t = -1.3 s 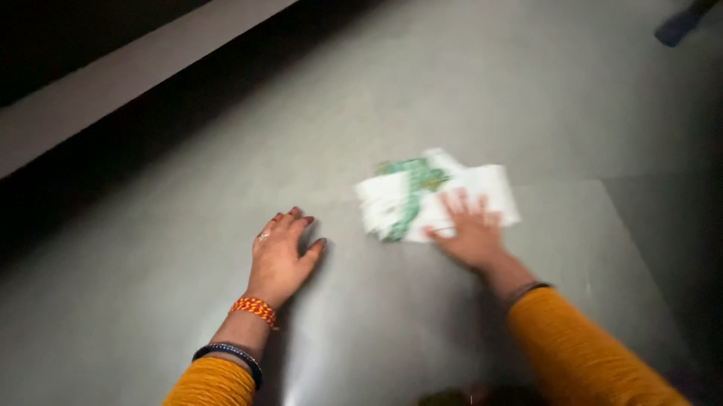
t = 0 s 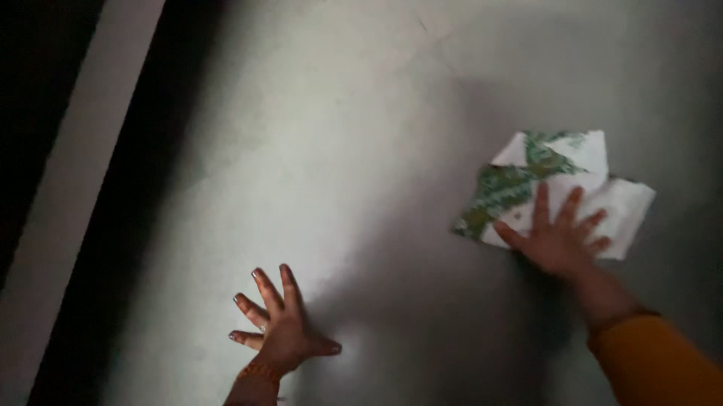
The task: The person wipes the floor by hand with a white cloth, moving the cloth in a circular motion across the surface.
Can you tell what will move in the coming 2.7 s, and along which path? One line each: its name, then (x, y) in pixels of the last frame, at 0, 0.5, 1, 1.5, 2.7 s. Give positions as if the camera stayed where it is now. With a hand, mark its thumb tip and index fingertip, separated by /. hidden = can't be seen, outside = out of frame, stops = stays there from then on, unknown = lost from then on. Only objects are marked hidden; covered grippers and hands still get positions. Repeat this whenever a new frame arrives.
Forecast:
white cloth with green print: (554, 196) (459, 280) (338, 160) (450, 196) (505, 219)
left hand: (344, 349)/(280, 266) (351, 354)/(285, 269) (355, 356)/(286, 274) (356, 285)/(291, 212) (350, 219)/(267, 155)
right hand: (491, 226)/(536, 182) (444, 331)/(457, 269) (331, 217)/(335, 173) (418, 252)/(443, 194) (487, 256)/(499, 212)

